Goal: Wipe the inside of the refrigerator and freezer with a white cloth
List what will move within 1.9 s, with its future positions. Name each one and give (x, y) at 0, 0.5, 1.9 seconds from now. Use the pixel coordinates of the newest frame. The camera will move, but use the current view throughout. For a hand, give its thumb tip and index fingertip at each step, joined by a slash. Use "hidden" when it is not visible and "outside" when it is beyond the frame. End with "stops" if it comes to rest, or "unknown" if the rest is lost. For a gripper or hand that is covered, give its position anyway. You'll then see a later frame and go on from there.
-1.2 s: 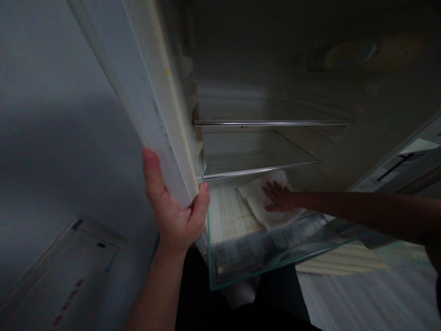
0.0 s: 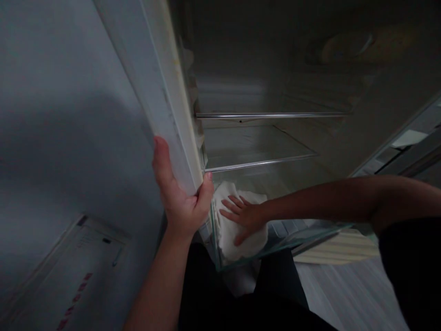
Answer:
white cloth: (238, 221) (256, 225) (234, 176)
right hand: (237, 248)/(221, 212) (279, 243)/(245, 225) (235, 175)/(222, 168)

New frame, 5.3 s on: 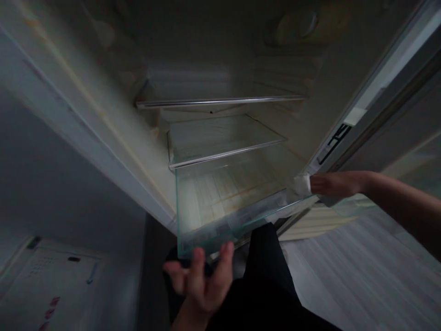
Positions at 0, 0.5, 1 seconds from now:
clear greenish fridge drawer: (231, 202) (236, 177) (227, 155)
left hand: (219, 245)/(226, 242) (261, 215)/(261, 196) (246, 187)/(242, 170)

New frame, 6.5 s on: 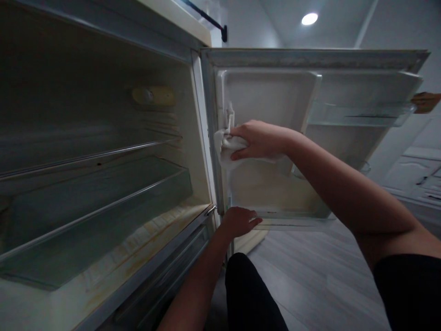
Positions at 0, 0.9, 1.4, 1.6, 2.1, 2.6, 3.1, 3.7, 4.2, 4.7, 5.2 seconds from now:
white cloth: (230, 140) (253, 129) (237, 133) (245, 135) (266, 145) (261, 122) (255, 97) (255, 114) (248, 109) (233, 114) (257, 75)
right hand: (232, 159)/(233, 148) (252, 153)/(251, 148) (236, 147)/(236, 135) (226, 143)/(226, 135) (280, 150)/(270, 144) unknown

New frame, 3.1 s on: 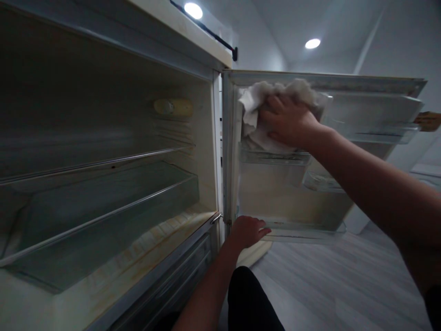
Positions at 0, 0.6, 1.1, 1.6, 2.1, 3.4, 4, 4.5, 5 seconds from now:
white cloth: (270, 112) (268, 127) (262, 123) (248, 126) (276, 94) (330, 99) (339, 107) (348, 115) (340, 143)
refrigerator door: (311, 156) (312, 155) (310, 155) (312, 153) (310, 153) (297, 156) (294, 154) stops
right hand: (269, 131)/(262, 116) (274, 129)/(272, 121) (264, 134)/(262, 119) (247, 140)/(249, 143) (275, 140)/(273, 132) (334, 112)/(327, 117) unknown

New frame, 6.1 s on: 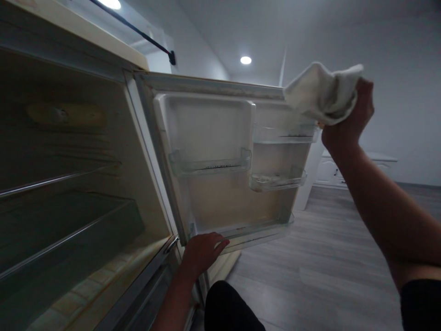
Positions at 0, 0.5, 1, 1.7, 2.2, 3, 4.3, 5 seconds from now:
white cloth: (324, 92) (257, 103) (267, 150) (266, 161) (274, 165) (288, 171) (249, 201) (291, 196)
right hand: (322, 106)/(324, 92) (257, 114)/(256, 111) (273, 161)/(261, 154) (275, 167)/(270, 159) unknown

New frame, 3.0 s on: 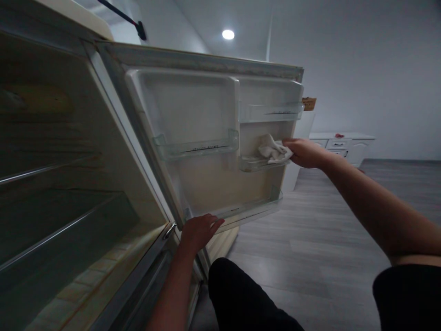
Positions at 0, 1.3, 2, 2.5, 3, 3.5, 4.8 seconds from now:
white cloth: (274, 150) (240, 182) (278, 173) (271, 140) (256, 141) (184, 174) (211, 187)
refrigerator door: (223, 141) (222, 140) (223, 141) (226, 143) (228, 143) (231, 143) (233, 140)
right hand: (286, 155)/(282, 156) (248, 188)/(246, 187) (291, 166)/(276, 166) (269, 149)/(266, 145) (254, 157)/(247, 145) (189, 180)/(179, 164) (218, 192)/(204, 190)

